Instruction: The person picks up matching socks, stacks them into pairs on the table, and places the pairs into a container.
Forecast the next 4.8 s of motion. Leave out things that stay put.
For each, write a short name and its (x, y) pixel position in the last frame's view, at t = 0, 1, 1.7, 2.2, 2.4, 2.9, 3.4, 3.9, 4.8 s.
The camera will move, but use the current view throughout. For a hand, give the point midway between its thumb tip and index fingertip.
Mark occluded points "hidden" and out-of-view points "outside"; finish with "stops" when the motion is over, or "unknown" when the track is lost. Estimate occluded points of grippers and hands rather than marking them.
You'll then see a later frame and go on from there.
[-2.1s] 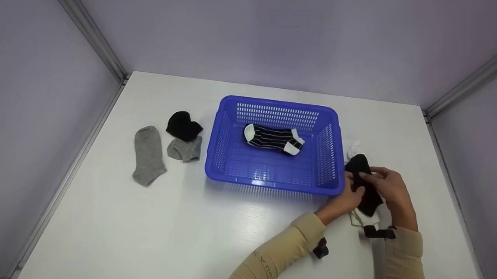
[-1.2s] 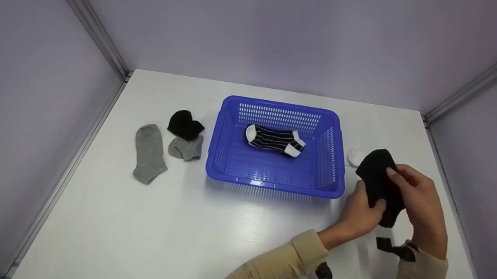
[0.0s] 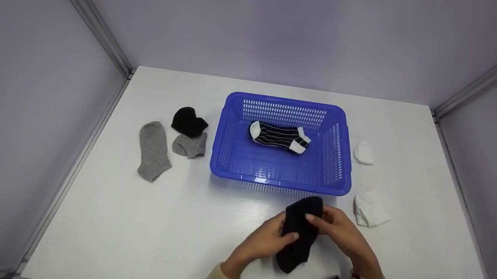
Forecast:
black sock: (300, 232) (280, 226) (279, 227) (282, 217) (278, 218) (274, 219) (275, 218) (275, 216) (279, 215)
left hand: (299, 220) (273, 214) (262, 225) (263, 216) (256, 206) (248, 204) (260, 226) (256, 219) (254, 201)
right hand: (305, 209) (298, 209) (297, 207) (305, 216) (306, 215) (306, 212) (296, 225) (299, 221) (299, 218)

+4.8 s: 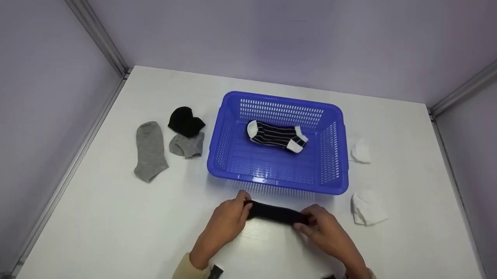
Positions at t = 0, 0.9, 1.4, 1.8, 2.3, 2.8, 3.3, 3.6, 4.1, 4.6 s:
left hand: (251, 201) (249, 201) (251, 206) (257, 203) (272, 208) (268, 198) (271, 204) (268, 215) (260, 217) (252, 204)
right hand: (297, 217) (302, 209) (299, 209) (279, 211) (274, 205) (276, 210) (280, 206) (288, 203) (301, 200) (296, 205)

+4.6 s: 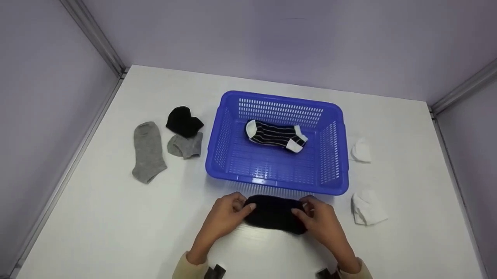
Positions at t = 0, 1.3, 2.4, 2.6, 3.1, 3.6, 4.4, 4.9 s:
black sock: (275, 213) (268, 211) (273, 203) stops
black sock: (183, 122) (183, 122) (183, 122) (183, 122) (183, 122) (182, 122) (182, 113) (194, 108)
left hand: (251, 204) (247, 203) (185, 147) (183, 133) (178, 112) (174, 108) (183, 108) (193, 99)
right hand: (295, 206) (286, 209) (226, 145) (214, 127) (193, 102) (192, 108) (187, 100) (195, 104)

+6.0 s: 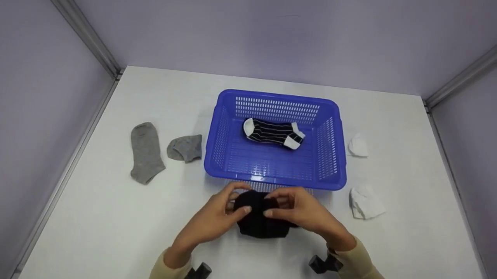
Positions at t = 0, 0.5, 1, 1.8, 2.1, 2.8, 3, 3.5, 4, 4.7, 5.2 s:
black sock: (259, 215) (264, 224) (265, 225) (270, 224) (273, 233) (273, 231) (273, 221) (273, 211) stops
left hand: (252, 195) (248, 212) (254, 220) (251, 220) (251, 217) (247, 219) (248, 219) (247, 202) (245, 202) (247, 203) (252, 202)
right hand: (264, 205) (275, 214) (277, 214) (299, 230) (300, 230) (299, 234) (299, 225) (298, 200) (295, 197) (289, 205) (293, 212)

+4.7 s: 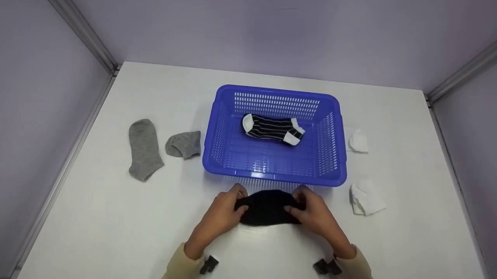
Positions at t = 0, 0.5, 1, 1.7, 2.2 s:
black sock: (269, 208) (271, 211) (276, 215) (289, 165) (290, 133)
left hand: (247, 200) (251, 198) (256, 206) (263, 157) (263, 128)
right hand: (289, 201) (292, 208) (295, 211) (319, 157) (314, 125)

